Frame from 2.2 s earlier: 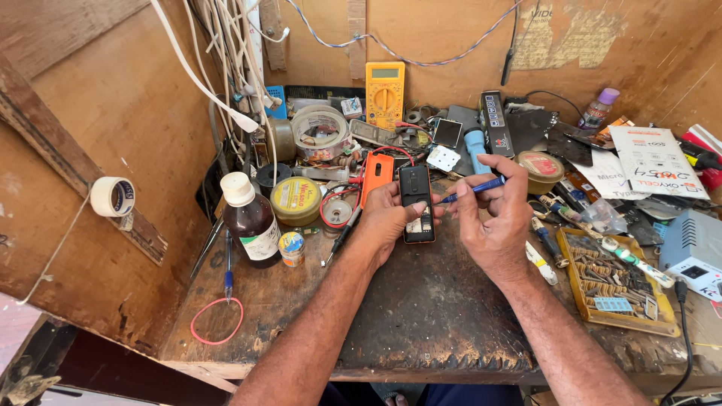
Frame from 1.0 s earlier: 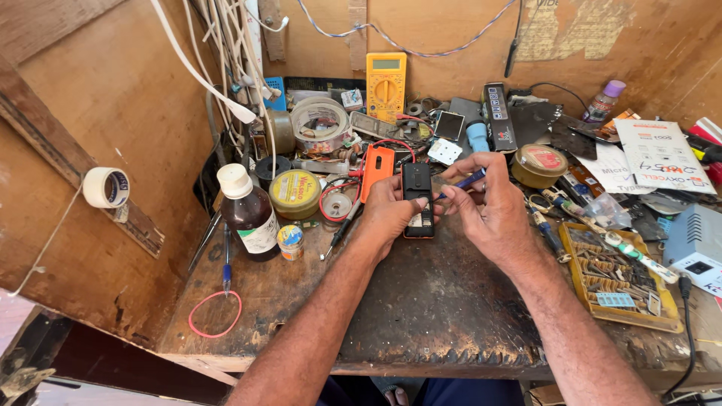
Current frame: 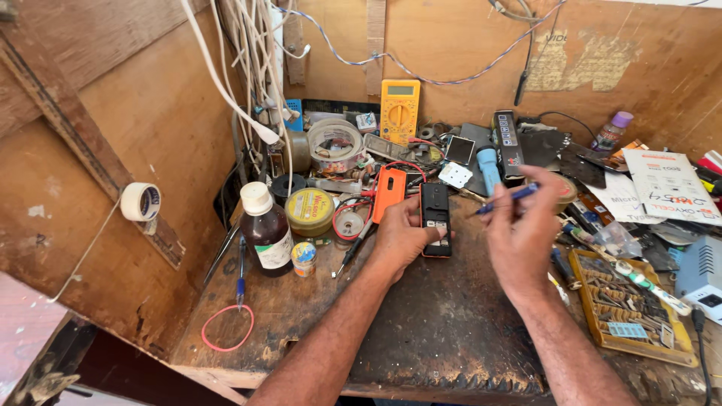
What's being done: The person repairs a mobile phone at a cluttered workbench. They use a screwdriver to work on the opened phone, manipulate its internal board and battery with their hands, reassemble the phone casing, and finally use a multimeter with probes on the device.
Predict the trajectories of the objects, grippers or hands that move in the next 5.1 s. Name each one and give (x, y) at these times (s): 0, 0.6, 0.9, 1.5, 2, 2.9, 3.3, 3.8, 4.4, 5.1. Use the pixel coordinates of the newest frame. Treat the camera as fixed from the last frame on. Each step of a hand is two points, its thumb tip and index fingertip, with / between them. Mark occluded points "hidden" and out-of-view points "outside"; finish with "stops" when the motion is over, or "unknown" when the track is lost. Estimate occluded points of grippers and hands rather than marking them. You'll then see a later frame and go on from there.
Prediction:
black mobile phone body: (435, 219) (444, 218) (446, 218) (446, 217) (429, 202) (421, 200) stops
small blue screwdriver: (504, 200) (478, 208) (464, 213) (461, 206) (491, 205) (477, 212) (468, 210) (468, 211) (458, 222) (448, 226)
left hand: (442, 232)/(442, 205) (446, 230)/(451, 203) (446, 231)/(452, 204) (447, 230)/(451, 205) (431, 211)/(426, 191) (427, 212)/(416, 183) (425, 213)/(414, 186) (426, 213)/(417, 189) (431, 210)/(423, 193) (435, 211)/(427, 192)
right hand: (495, 190)/(516, 173) (469, 205)/(486, 181) (456, 211)/(469, 190) (451, 210)/(469, 187) (487, 197)/(509, 173) (471, 207)/(486, 183) (466, 212)/(477, 187) (459, 213)/(474, 189) (453, 222)/(467, 198) (439, 227)/(451, 208)

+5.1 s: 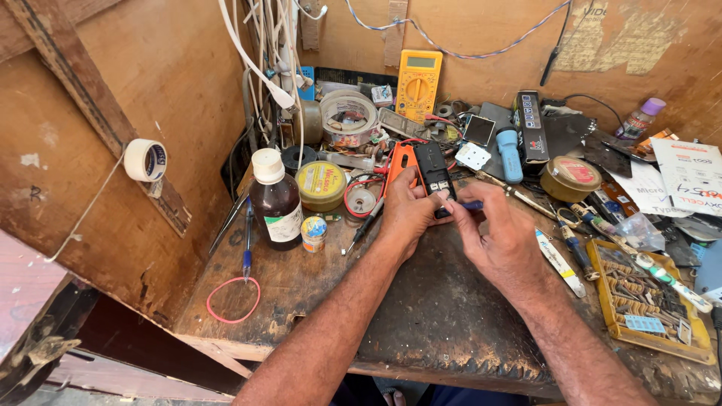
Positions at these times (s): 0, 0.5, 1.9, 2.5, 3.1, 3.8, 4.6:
black mobile phone body: (434, 180) (435, 181) (399, 144) (439, 182) (436, 180) (434, 177) (478, 207)
orange phone back cover: (402, 166) (402, 166) (427, 164) (480, 173) (456, 178) (445, 172) (481, 205)
small blue screwdriver: (469, 205) (478, 203) (498, 203) (532, 204) stops
left hand: (447, 192)/(439, 172) (443, 194)/(437, 171) (403, 170)/(383, 151) (424, 170)/(444, 169) (439, 187)/(446, 166) (446, 180)/(448, 167) (477, 213)/(471, 179)
right hand: (452, 208)/(467, 188) (467, 198)/(487, 185) (486, 185)/(499, 180) (483, 185)/(480, 168) (448, 197)/(466, 164) (453, 200)/(454, 181) (509, 171)/(502, 171)

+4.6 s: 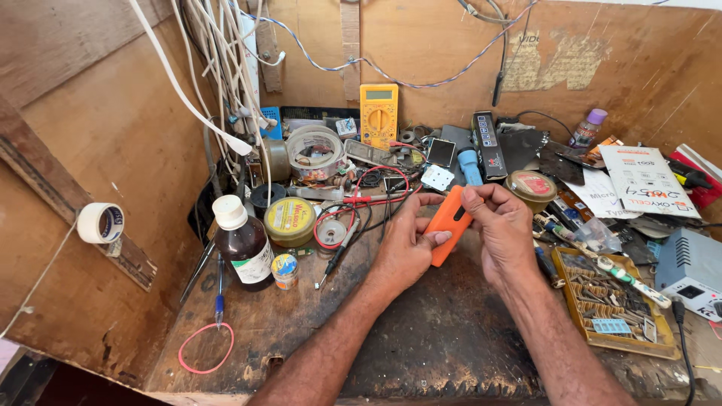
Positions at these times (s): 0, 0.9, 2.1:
black mobile phone body: (448, 227) (446, 214) (403, 203)
orange phone back cover: (448, 226) (445, 211) (409, 215)
left hand: (447, 233)/(439, 201) (431, 216)/(451, 214) (416, 226)/(396, 198)
right hand: (472, 190)/(467, 190) (481, 185)/(466, 177) (459, 207)/(457, 200)

